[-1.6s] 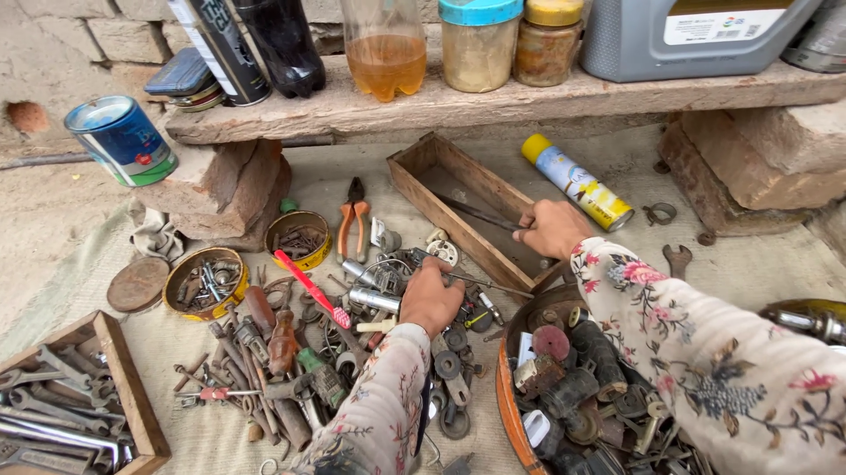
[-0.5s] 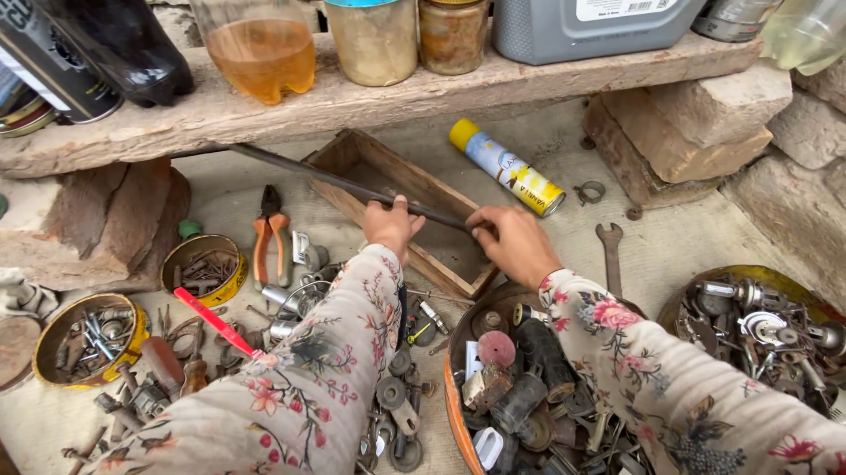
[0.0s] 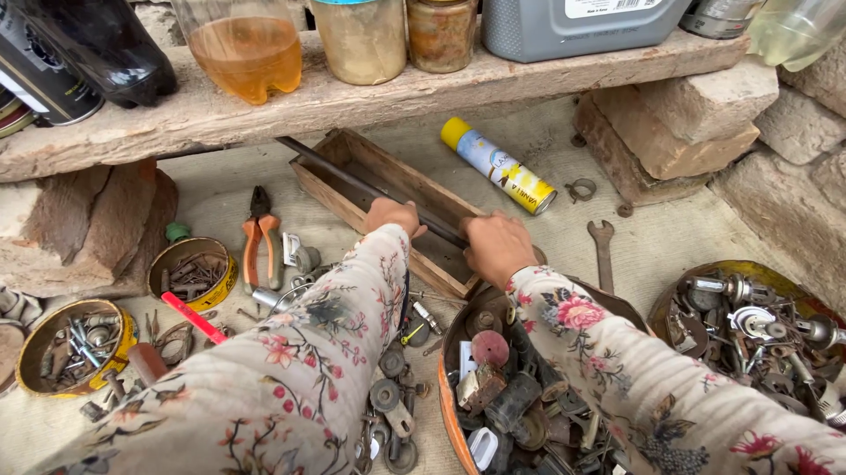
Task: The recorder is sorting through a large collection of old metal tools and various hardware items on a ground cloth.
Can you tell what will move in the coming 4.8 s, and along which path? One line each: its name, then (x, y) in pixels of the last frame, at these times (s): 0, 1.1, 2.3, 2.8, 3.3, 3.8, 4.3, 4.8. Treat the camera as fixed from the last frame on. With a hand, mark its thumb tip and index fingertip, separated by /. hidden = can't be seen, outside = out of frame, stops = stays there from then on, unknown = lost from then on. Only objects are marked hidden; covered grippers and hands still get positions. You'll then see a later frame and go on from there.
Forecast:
long dark L-shaped metal bar: (370, 189) (374, 195) (392, 203) (392, 200) (394, 198) (428, 225) (425, 222) (427, 205)
left hand: (411, 200)/(403, 211) (426, 211)/(396, 201) (432, 248)/(437, 226) (437, 250)/(431, 208) (431, 249)/(422, 201) (437, 254)/(425, 216) (438, 256)/(426, 228) (432, 268)/(426, 240)
right hand: (467, 255)/(465, 237) (464, 235)/(460, 232) (462, 231)/(459, 226) (466, 230)/(461, 226) (475, 231)/(474, 221) (480, 244)/(479, 232) (467, 232)/(460, 221) (473, 214)/(477, 213)

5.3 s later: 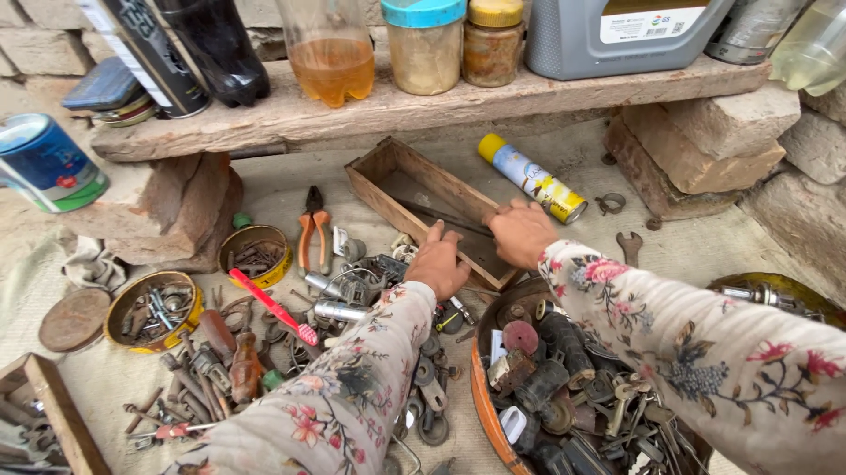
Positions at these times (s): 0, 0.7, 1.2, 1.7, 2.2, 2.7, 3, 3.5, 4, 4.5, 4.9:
flat rusty metal blade: hidden (403, 312) (465, 272) (471, 292) hidden hidden hidden hidden hidden hidden hidden
cream plastic valve fitting: hidden (361, 331) (361, 331) (361, 331) (361, 331) (361, 331) (366, 324) (374, 313) (388, 319) (446, 299) (424, 311)
black oblong rubber part: (432, 425) (432, 425) (432, 425) (432, 425) (432, 425) (432, 425) (432, 425) (423, 353) (445, 312) (459, 340) (472, 369)
left hand: (466, 264)/(457, 236) (322, 358)/(316, 332) (349, 357)/(356, 337) (404, 335)/(404, 295) (408, 239)/(392, 245) (477, 275)/(508, 296) (400, 323)/(401, 317) (384, 323)/(375, 315) (416, 324)/(409, 322) (444, 305)/(458, 289) (450, 326)/(458, 287)
right hand: (504, 241)/(494, 229) (420, 340)/(426, 323) (462, 283)/(472, 282) (477, 308)/(484, 299) (485, 237)/(479, 225) (527, 299)/(533, 286) (550, 299)/(568, 286) (429, 374)/(430, 345) (448, 323)/(449, 316) (439, 333)/(452, 329) (453, 365)/(452, 372)

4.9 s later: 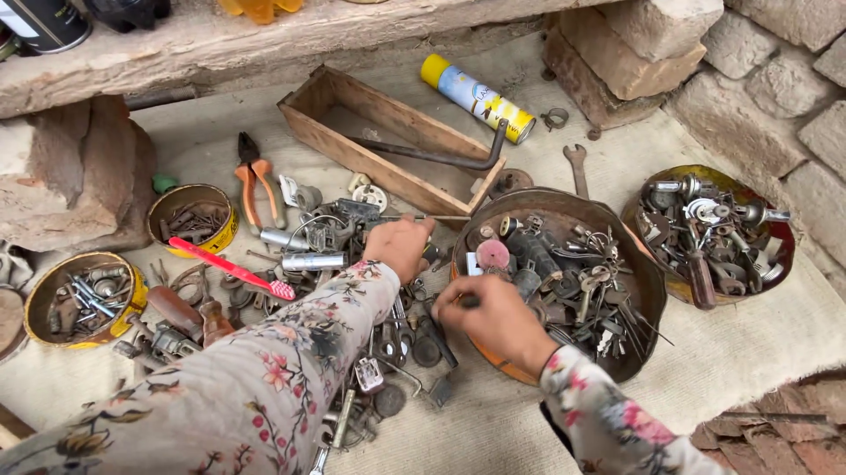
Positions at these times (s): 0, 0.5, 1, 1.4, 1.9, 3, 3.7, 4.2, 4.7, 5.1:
cream plastic valve fitting: (402, 255) (373, 279) (336, 311) (331, 344) (435, 292) (558, 328) stops
dark round disc: (389, 401) (389, 401) (389, 401) (389, 401) (389, 401) (389, 401) (396, 392) (405, 441) hidden hidden
dark rounded rubber part: hidden hidden hidden hidden hidden (437, 379) (394, 361) hidden hidden hidden
small black block connector: hidden hidden hidden hidden hidden (290, 444) outside (312, 428) (304, 448) (295, 452)
black oblong rubber part: (465, 301) (425, 338) (474, 311) hidden hidden hidden hidden hidden hidden hidden
left hand: (424, 267)/(425, 227) (420, 257)/(411, 233) (336, 258)/(349, 266) (325, 281)/(346, 282) (432, 245)/(443, 245) (219, 415)/(219, 413) outside/(225, 474) (315, 468)/(291, 418) outside/(273, 450) outside/(263, 472)
right hand: (442, 302)/(441, 309) (425, 358)/(431, 330) (462, 261)/(456, 280) (438, 321)/(439, 317) (477, 256)/(481, 259) (445, 353)/(432, 358) (401, 402)/(414, 368) (392, 400)/(398, 399) outside/(327, 441) outside/(304, 456)

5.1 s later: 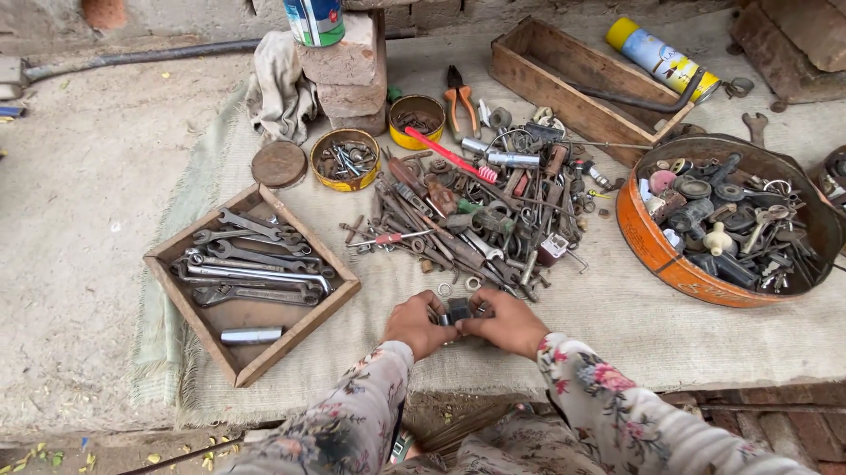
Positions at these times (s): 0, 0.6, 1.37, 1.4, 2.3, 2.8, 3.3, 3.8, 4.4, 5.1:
long chrome socket: (477, 146) (477, 146) (477, 146) (477, 146) (477, 146) (477, 146) (492, 156) (493, 159) (269, 216) (222, 276)
long chrome socket: (513, 160) (513, 160) (513, 160) (513, 160) (513, 160) (513, 160) (510, 161) (520, 162) (375, 217) (267, 312)
short chrome socket: (443, 321) (517, 261) (622, 176) (600, 181) (247, 325) (246, 318) hidden hidden hidden hidden
small black block connector: (459, 311) (675, 195) hidden hidden hidden hidden hidden hidden hidden hidden
left hand: (456, 333)/(438, 317) (675, 185)/(655, 191) (599, 161)/(592, 171) (581, 164)/(577, 174) (241, 310)/(227, 317) (337, 201)/(316, 199) (472, 172)/(485, 153) (478, 166)/(479, 146) (274, 236)/(258, 234) (228, 291)/(215, 283)
right hand: (462, 329)/(472, 311) (717, 178)/(720, 204) (675, 194)/(674, 189) (657, 197)/(655, 192) (413, 272)/(409, 275) (482, 224)/(478, 227) (521, 182)/(518, 163) (515, 183)/(525, 169) (371, 213)/(373, 222) (307, 309)/(286, 301)

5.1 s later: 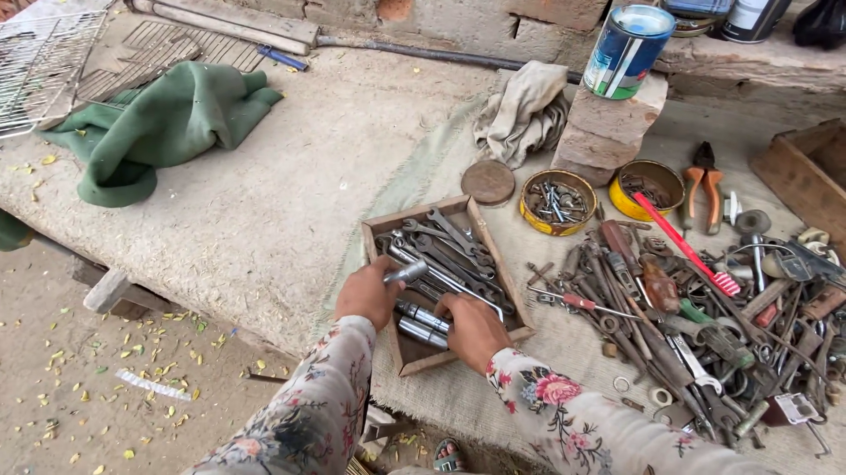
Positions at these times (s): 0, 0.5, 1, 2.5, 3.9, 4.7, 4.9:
long chrome socket: (407, 272) (429, 306) (430, 304) (446, 282) (435, 311) (429, 316) (446, 312)
long chrome socket: (426, 318) (430, 325) (430, 322) (433, 331) (433, 331) (433, 331) (444, 329)
left hand: (401, 284)/(392, 271) (408, 306)/(423, 290) (400, 301)/(401, 285) (404, 284)/(415, 298) (410, 331)/(406, 332) (407, 302)/(419, 298) (442, 312)/(437, 302)
right hand: (460, 331)/(443, 315) (451, 320)/(446, 309) (446, 322)/(446, 301) (460, 300)/(461, 300) (455, 310)/(458, 297) (462, 317)/(453, 295) (469, 311)/(459, 303)

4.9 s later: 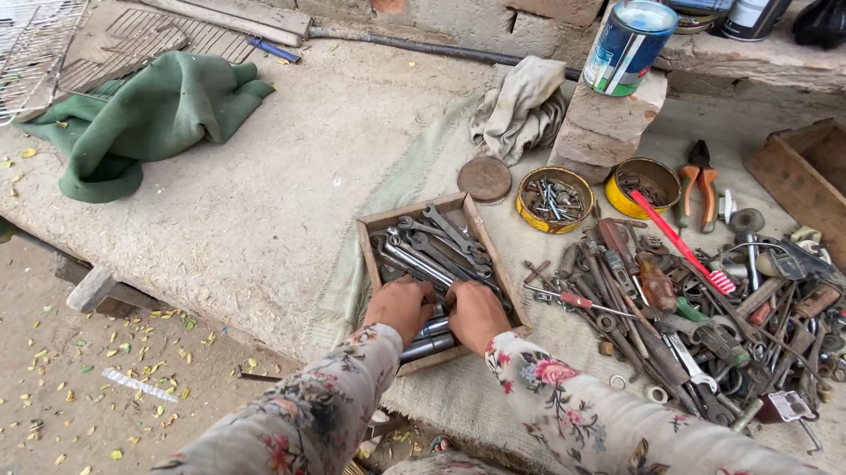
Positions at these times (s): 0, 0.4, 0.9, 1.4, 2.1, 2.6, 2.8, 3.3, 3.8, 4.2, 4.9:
long chrome socket: (438, 310) hidden hidden hidden hidden (412, 326) (412, 326) (412, 326) hidden hidden hidden
green-handled screwdriver: (703, 325) (703, 325) (703, 325) (703, 325) (703, 325) (688, 316) (690, 320) (841, 336) outside outside hidden
left hand: (433, 309)/(429, 300) (429, 311)/(420, 300) (423, 316)/(414, 302) (421, 319)/(412, 313) (420, 315)/(414, 302) (584, 321)/(573, 298) (631, 344)/(630, 308) (666, 334)/(652, 311) outside/(826, 258) outside/(815, 242) outside/(835, 276)
right hand: (460, 308)/(451, 300) (456, 322)/(450, 308) (445, 337)/(445, 320) (461, 315)/(455, 309) (461, 308)/(461, 299) (688, 339)/(725, 321) (680, 346)/(699, 326) outside/(838, 336) outside outside outside

